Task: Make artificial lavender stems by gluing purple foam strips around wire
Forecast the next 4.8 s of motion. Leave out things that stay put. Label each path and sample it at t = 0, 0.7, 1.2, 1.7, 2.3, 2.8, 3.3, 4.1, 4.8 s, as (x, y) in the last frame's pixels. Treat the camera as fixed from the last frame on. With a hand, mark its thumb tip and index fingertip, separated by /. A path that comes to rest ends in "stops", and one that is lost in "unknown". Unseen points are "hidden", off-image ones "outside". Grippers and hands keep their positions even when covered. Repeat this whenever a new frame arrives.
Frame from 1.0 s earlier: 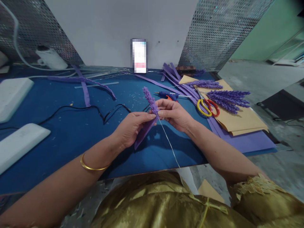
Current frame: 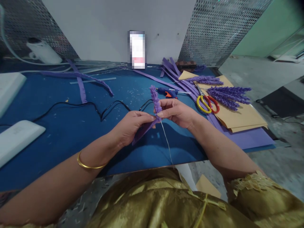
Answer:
wire lavender stem with purple foam strip: (157, 110) (156, 109) (153, 110) (152, 108) (157, 109) (157, 112) (154, 109) (143, 103) (136, 103)
left hand: (158, 118)/(156, 125) (160, 119)/(156, 122) (158, 117)/(158, 118) (155, 111)/(155, 116) (158, 116)/(158, 119) (159, 121)/(155, 125) (159, 120)/(155, 121) (146, 103)/(145, 108) (149, 101)/(147, 102)
right hand: (158, 117)/(159, 113) (153, 114)/(157, 113) (152, 112)/(155, 111) (154, 110)/(151, 105) (157, 111)/(155, 108) (156, 119)/(158, 116) (152, 115)/(157, 113) (150, 113)/(152, 116) (147, 116)/(150, 120)

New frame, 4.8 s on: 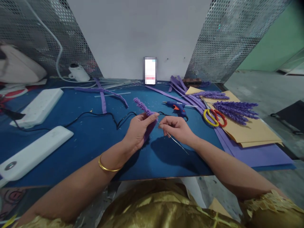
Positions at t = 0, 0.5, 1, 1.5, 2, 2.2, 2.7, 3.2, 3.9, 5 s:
wire lavender stem with purple foam strip: (151, 115) (157, 115) (158, 117) (154, 117) (154, 116) (153, 115) (150, 113) (133, 104) (136, 105) (137, 105)
blue hot glue gun: (177, 106) (177, 106) (177, 106) (177, 106) (177, 106) (175, 105) (183, 99) (190, 92) (169, 114) (163, 119)
left hand: (162, 114)/(159, 114) (163, 115)/(161, 120) (166, 117)/(163, 123) (161, 113)/(158, 118) (160, 113)/(160, 116) (159, 113)/(159, 117) (155, 111)/(156, 114) (140, 99)/(140, 103) (144, 100)/(144, 104) (145, 100)/(144, 105)
right hand: (159, 127)/(161, 130) (164, 119)/(165, 119) (171, 111)/(173, 119) (161, 126)/(163, 129) (165, 115)/(168, 121) (177, 103)/(183, 107) (180, 103)/(182, 106) (186, 97)/(183, 98) (165, 121)/(162, 127) (162, 126)/(163, 120)

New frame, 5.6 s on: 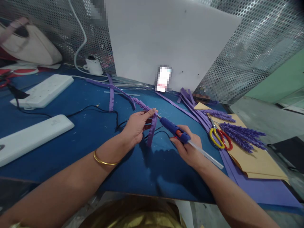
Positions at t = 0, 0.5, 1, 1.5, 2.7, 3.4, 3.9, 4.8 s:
wire lavender stem with purple foam strip: (151, 111) (151, 111) (150, 111) (150, 110) (149, 109) (143, 107) (149, 111) (172, 134)
blue hot glue gun: (175, 130) (175, 130) (175, 131) (175, 132) (173, 134) (175, 126) (180, 119) (184, 120)
left hand: (161, 108)/(157, 112) (160, 108)/(157, 112) (160, 108)/(156, 111) (159, 107)/(156, 111) (157, 107)/(155, 109) (149, 100)/(147, 104) (153, 107)/(155, 110) (180, 140)/(176, 143)
right hand: (171, 137)/(174, 131) (171, 137)/(174, 131) (171, 138)/(174, 131) (171, 139)/(173, 133) (169, 141)/(172, 135) (171, 132)/(173, 134) (182, 123)/(180, 122) (174, 134)/(171, 131)

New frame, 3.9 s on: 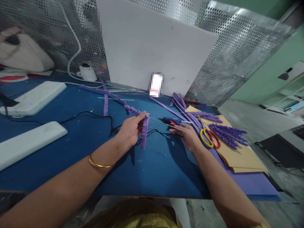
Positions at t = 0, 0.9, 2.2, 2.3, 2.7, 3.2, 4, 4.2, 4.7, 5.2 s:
wire lavender stem with purple foam strip: (143, 115) (164, 135) (170, 137) (169, 137) (169, 136) (166, 136) (165, 132) (166, 132) (170, 132) (169, 134)
left hand: (146, 112)/(148, 114) (172, 140)/(169, 144) (169, 145)/(169, 147) (169, 145)/(168, 147) (169, 142)/(166, 146) (169, 143)/(167, 146) (169, 139)/(165, 143) (170, 138)/(165, 143) (170, 140)/(167, 145) (168, 143)/(166, 148)
right hand: (174, 125)/(172, 124) (165, 135)/(164, 133) (170, 139)/(167, 137) (168, 140)/(169, 139) (165, 137)/(170, 137) (164, 136)/(168, 138) (165, 135)/(165, 132) (166, 135)/(164, 132) (169, 132)/(169, 132) (166, 138)/(165, 136)

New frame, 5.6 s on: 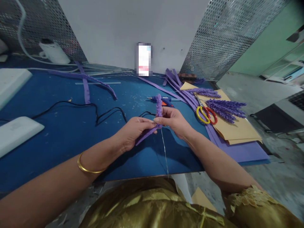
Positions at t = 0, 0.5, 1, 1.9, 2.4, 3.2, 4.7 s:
wire lavender stem with purple foam strip: (159, 117) (158, 116) (156, 115) (159, 113) (160, 113) (158, 115) (140, 104)
left hand: (159, 127)/(159, 128) (160, 127)/(157, 131) (160, 124)/(157, 126) (158, 122)/(159, 125) (160, 124)/(157, 127) (160, 127)/(156, 127) (152, 106)/(148, 108)
right hand: (152, 120)/(159, 119) (150, 120)/(160, 119) (155, 118)/(155, 116) (157, 117)/(158, 115) (158, 118)/(160, 117) (154, 120)/(159, 118) (149, 125)/(150, 129)

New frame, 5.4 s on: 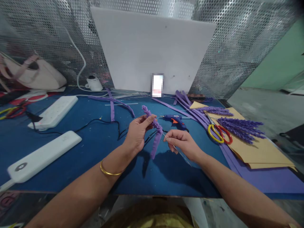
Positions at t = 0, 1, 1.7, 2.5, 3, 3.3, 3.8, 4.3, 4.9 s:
wire lavender stem with purple foam strip: (156, 124) (161, 116) (157, 120) (161, 124) (158, 121) (157, 118) (156, 121) (154, 120) (154, 118)
left hand: (158, 115)/(154, 117) (167, 115)/(166, 116) (162, 121)/(160, 125) (166, 125)/(163, 130) (163, 120)/(158, 124) (159, 117)/(157, 119) (163, 121)/(161, 123) (158, 116)/(155, 118) (155, 111)/(154, 116)
right hand: (165, 139)/(166, 142) (171, 131)/(168, 135) (162, 124)/(163, 126) (166, 129)/(165, 133) (167, 124)/(168, 127) (163, 128)/(163, 134) (162, 131)/(162, 136) (162, 131)/(163, 136) (164, 128)/(165, 134)

